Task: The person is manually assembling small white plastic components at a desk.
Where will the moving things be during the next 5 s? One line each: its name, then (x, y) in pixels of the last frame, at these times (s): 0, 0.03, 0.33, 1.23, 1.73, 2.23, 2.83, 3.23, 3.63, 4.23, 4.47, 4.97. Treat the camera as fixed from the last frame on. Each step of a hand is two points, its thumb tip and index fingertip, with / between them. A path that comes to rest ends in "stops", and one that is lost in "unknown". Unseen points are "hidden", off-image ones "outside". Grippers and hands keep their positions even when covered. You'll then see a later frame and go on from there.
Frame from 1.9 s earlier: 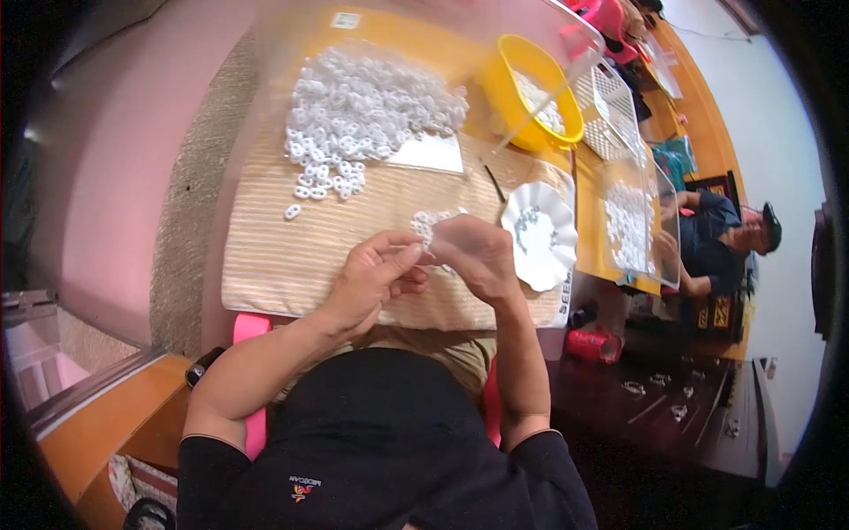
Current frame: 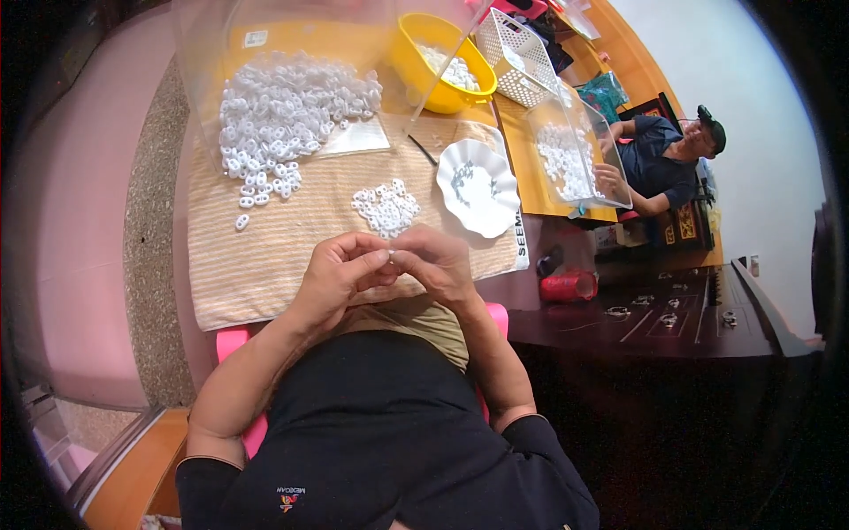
tiny metal spring: hidden hidden hidden hidden hidden hidden hidden hidden (426, 225) (398, 241) stops
right hand: (396, 257)/(393, 249) (396, 258)/(392, 249) (395, 262)/(392, 251) (398, 259)/(391, 249) (499, 194)/(499, 187) (498, 184)/(497, 176) (489, 192)/(489, 187) (474, 197)/(473, 193) (429, 227)/(426, 224) (404, 247)/(400, 242) stops

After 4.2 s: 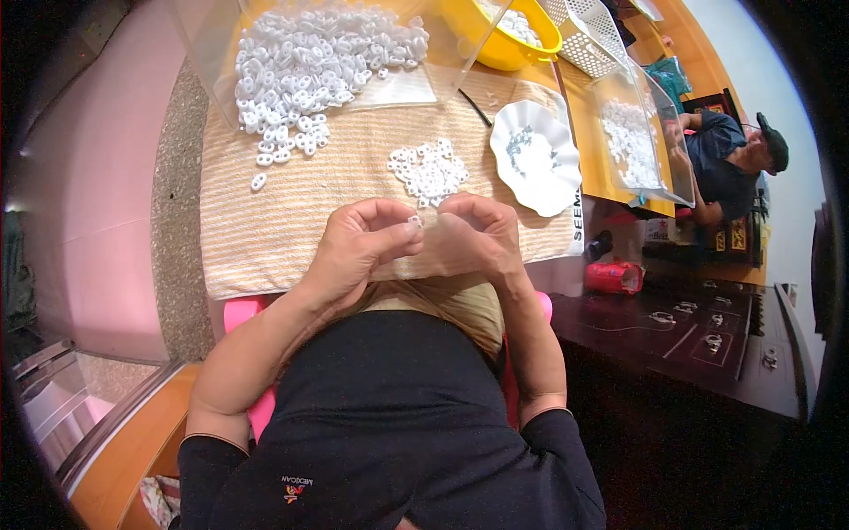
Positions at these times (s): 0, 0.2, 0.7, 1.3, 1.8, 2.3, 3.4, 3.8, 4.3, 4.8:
small white plastic insert: (415, 221) (414, 220) (417, 222) (419, 225) (419, 227) (418, 228) (417, 226) (418, 227) (407, 210) (399, 200)
tiny metal spring: (438, 212) (436, 211) (434, 213) (430, 219) (423, 224) (422, 226) hidden hidden hidden (407, 195)
left hand: (410, 227)/(412, 216) (409, 226)/(412, 216) (411, 233)/(415, 221) (414, 231)/(415, 222) (414, 232)/(419, 222) (415, 232)/(418, 223) (414, 234)/(417, 226) (415, 231)/(418, 222) (403, 216)/(405, 207) (390, 210)/(393, 194)
right hand: (444, 219)/(440, 213) (442, 220)/(438, 214) (441, 221)/(437, 217) (437, 225)/(432, 221) (433, 230)/(429, 228) (433, 230)/(426, 228) (427, 229)/(422, 231) (431, 226)/(424, 228) (444, 179)/(441, 178) (332, 151)/(328, 138)

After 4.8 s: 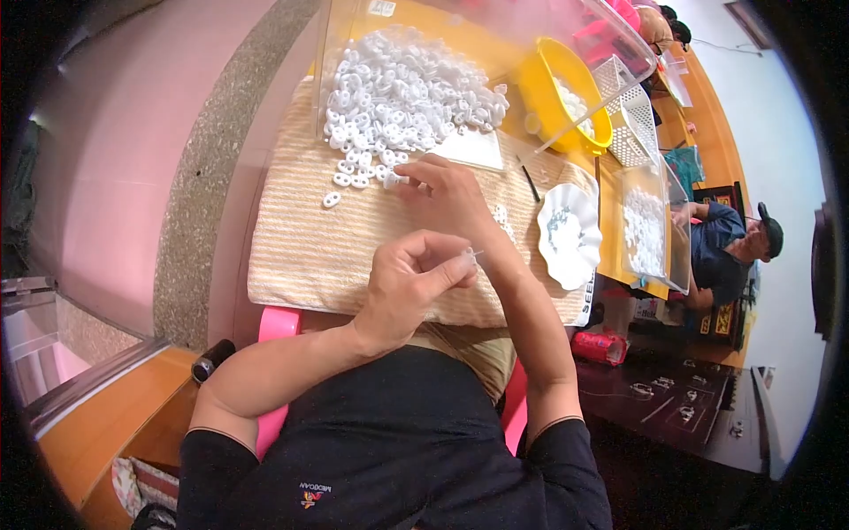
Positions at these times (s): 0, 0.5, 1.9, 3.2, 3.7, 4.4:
right hand: (405, 189)/(403, 175) (405, 203)/(405, 194) (440, 197)/(438, 193) (477, 254)/(472, 232) (477, 254)/(472, 232) (474, 265)/(470, 238)

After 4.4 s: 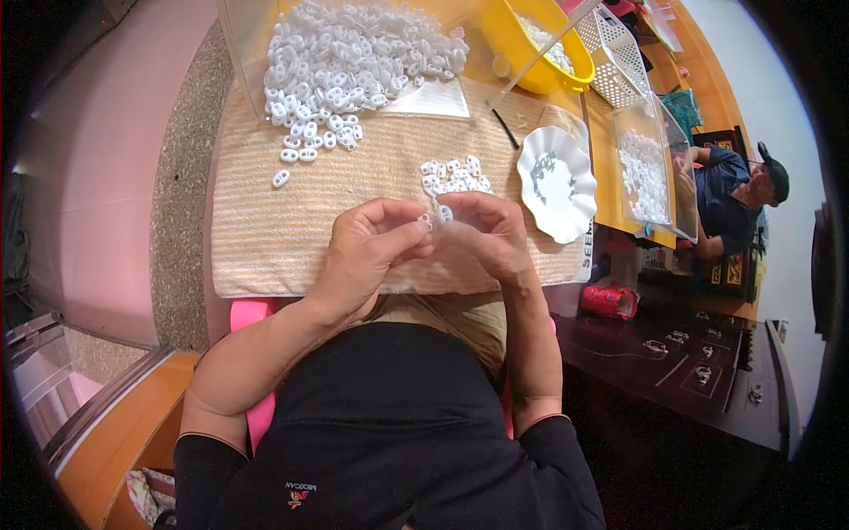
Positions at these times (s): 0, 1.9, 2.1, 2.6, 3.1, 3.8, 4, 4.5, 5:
white oval two-hole plastic shell: (444, 213) (439, 226) (440, 228) (446, 237) (442, 246) (592, 145) (623, 124) hidden hidden
left hand: (422, 223)/(423, 216) (425, 230)/(426, 221) (424, 229)/(427, 222) (435, 238)/(428, 238) (441, 249)/(432, 250) (437, 232)/(432, 239) stops
right hand: (446, 226)/(439, 198) (440, 238)/(434, 213) (442, 238)/(434, 213) (449, 252)/(441, 222) (443, 266)/(438, 243) (526, 188)/(533, 177) (622, 125)/(628, 120) (558, 94)/(558, 85) (436, 110)/(437, 97)

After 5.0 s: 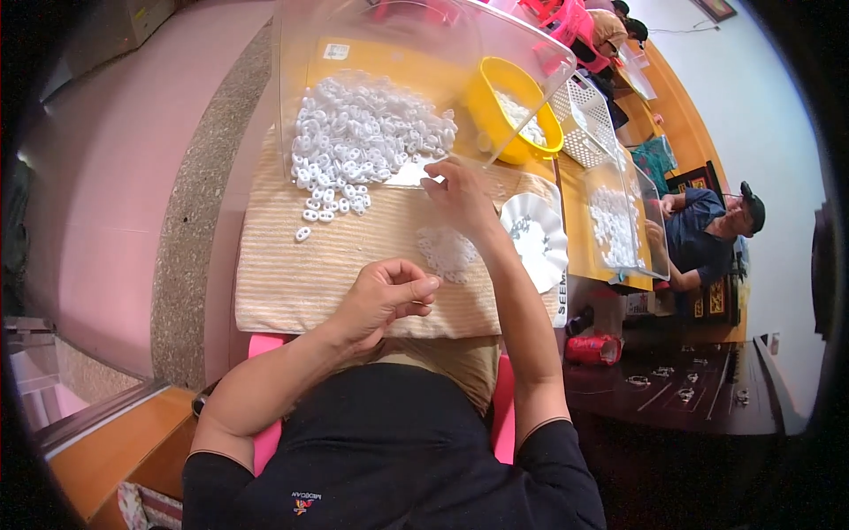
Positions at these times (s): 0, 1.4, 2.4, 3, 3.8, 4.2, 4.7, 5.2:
small white plastic insert: hidden hidden (431, 276) (434, 293) (437, 300) (435, 293) stops
left hand: (429, 282)/(426, 285) (414, 258)/(411, 255) (425, 278)/(433, 269) (428, 282)/(428, 280) stops
right hand: (430, 183)/(431, 171) (427, 222)/(430, 232) (436, 276)/(431, 273) (438, 296)/(434, 289) (432, 308)/(439, 298) (527, 266)/(529, 257) (551, 257)/(552, 247) (548, 253)/(548, 247)

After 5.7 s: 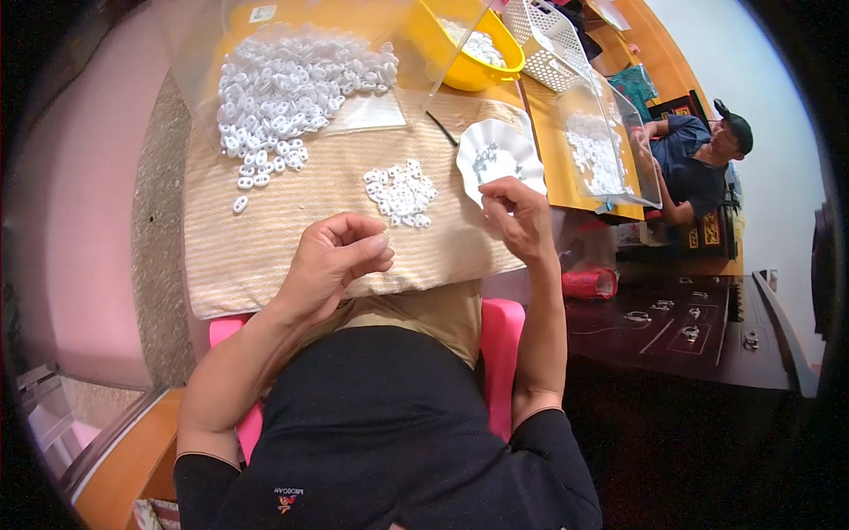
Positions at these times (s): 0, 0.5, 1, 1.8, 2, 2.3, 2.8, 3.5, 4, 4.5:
left hand: (379, 238)/(381, 232) (381, 237)/(386, 229) (383, 242)/(388, 232) (384, 246)/(389, 235) (384, 245)/(389, 234) (386, 248)/(391, 237) (387, 253)/(391, 243) (387, 246)/(392, 238) unknown
right hand: (487, 201)/(484, 192) (407, 239)/(403, 230) (404, 238)/(399, 235) (399, 244)/(398, 241) (398, 245)/(397, 244) (399, 245)/(398, 245) (396, 244)/(396, 247) (404, 243)/(397, 240) (401, 242)/(398, 241) (415, 221)/(410, 222)

